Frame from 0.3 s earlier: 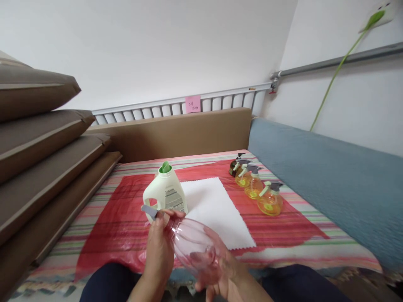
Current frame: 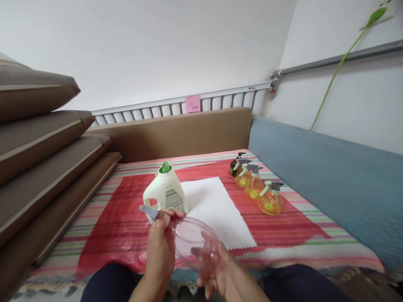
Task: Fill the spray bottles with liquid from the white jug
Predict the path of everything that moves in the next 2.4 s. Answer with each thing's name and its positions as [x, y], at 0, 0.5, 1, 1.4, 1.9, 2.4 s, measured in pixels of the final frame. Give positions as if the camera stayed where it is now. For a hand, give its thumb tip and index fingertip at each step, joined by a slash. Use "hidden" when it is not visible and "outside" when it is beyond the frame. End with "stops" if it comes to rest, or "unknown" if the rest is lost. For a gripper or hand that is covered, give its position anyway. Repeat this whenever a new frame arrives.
pink spray bottle: [191, 241] [191, 241] [192, 243] [193, 249] stops
right hand: [219, 239]/[202, 231] [209, 269]/[206, 229] [210, 262]/[209, 228] [220, 245]/[195, 253] [216, 244]/[194, 248] [217, 255]/[196, 241]

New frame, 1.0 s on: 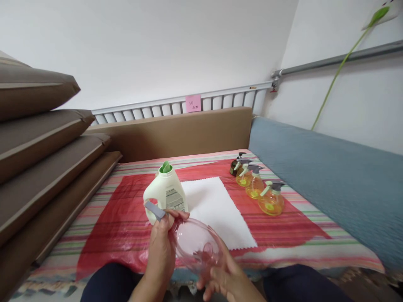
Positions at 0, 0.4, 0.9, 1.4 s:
right hand: [211, 263]/[210, 228] [221, 245]/[196, 253] [217, 245]/[194, 248] [218, 255]/[197, 241]

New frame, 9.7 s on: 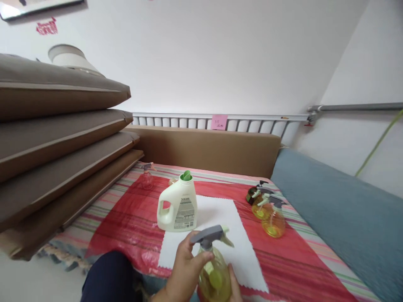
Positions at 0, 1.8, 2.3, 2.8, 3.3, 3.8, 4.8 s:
yellow spray bottle: [213, 277] hidden hidden hidden [276, 212] [266, 200] [261, 192]
grey and pale green spray head: [210, 237] [142, 220] stops
white jug with green spout: [179, 205] [179, 205] [179, 205] [186, 206] [199, 206] stops
left hand: [211, 250]/[208, 238] [145, 219]/[146, 219] [153, 216]/[146, 207] [176, 198]/[178, 194] [192, 193]/[196, 193] [192, 192]/[198, 191] [192, 193]/[199, 190]

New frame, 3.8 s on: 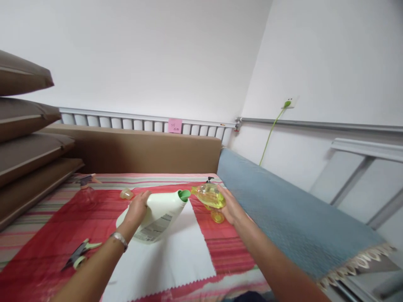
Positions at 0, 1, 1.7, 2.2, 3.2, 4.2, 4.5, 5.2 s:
yellow spray bottle: [210, 196] [206, 189] [204, 186] [189, 182] [198, 223] hidden hidden [160, 279]
grey and pale green spray head: [79, 254] [79, 254] [79, 254] [79, 254] [79, 254] [85, 250] [91, 249] [60, 241]
white jug with green spout: [156, 216] [155, 216] [155, 217] [155, 217] [133, 218] [134, 215] stops
left hand: [146, 202]/[153, 199] [146, 204]/[154, 198] [145, 204]/[153, 199] [144, 205]/[153, 201] [119, 210]/[121, 207] [90, 250]/[80, 262] [91, 254]/[82, 259] [63, 247]/[61, 245]
right hand: [217, 185]/[214, 186] [211, 180]/[212, 178] [205, 179]/[209, 171] [185, 189]/[182, 170] [204, 213]/[198, 212] unknown

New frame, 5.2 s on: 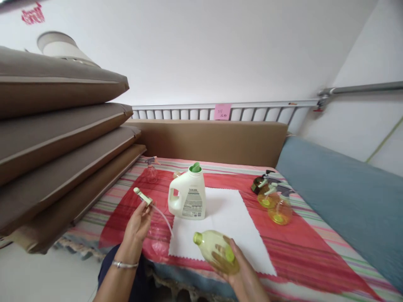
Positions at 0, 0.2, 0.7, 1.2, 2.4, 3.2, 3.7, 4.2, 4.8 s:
yellow spray bottle: [217, 251] [216, 246] [216, 245] [212, 239] [214, 246] [209, 254] [210, 250] [209, 251] [211, 264]
grey and pale green spray head: [144, 199] [143, 196] [150, 199] [177, 214] [186, 221] [186, 214] [181, 213] [182, 212] [186, 214]
left hand: [146, 203]/[146, 201] [148, 198]/[148, 198] [156, 196]/[156, 199] [184, 212]/[185, 209] [194, 218]/[194, 214] [196, 215]/[196, 211] [192, 213]/[191, 210] [191, 213]/[194, 213] [195, 216]/[196, 217]
right hand: [232, 240]/[222, 236] [233, 238]/[223, 234] [232, 237]/[223, 235] [232, 233]/[222, 227] [234, 236]/[220, 233] [226, 241]/[197, 260] [220, 268]/[213, 240] [234, 252]/[214, 238] [229, 249]/[196, 270]

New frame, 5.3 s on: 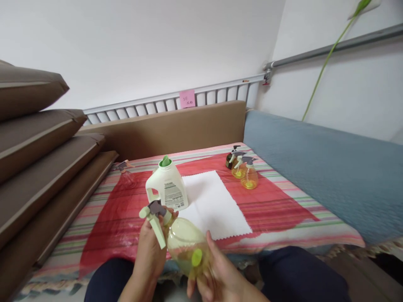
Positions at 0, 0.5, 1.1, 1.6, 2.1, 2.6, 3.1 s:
right hand: [205, 231]/[179, 261] [207, 228]/[179, 249] [204, 240]/[182, 268] [202, 234]/[179, 244] [205, 234]/[177, 253] [204, 234]/[182, 248] [202, 235]/[178, 256]

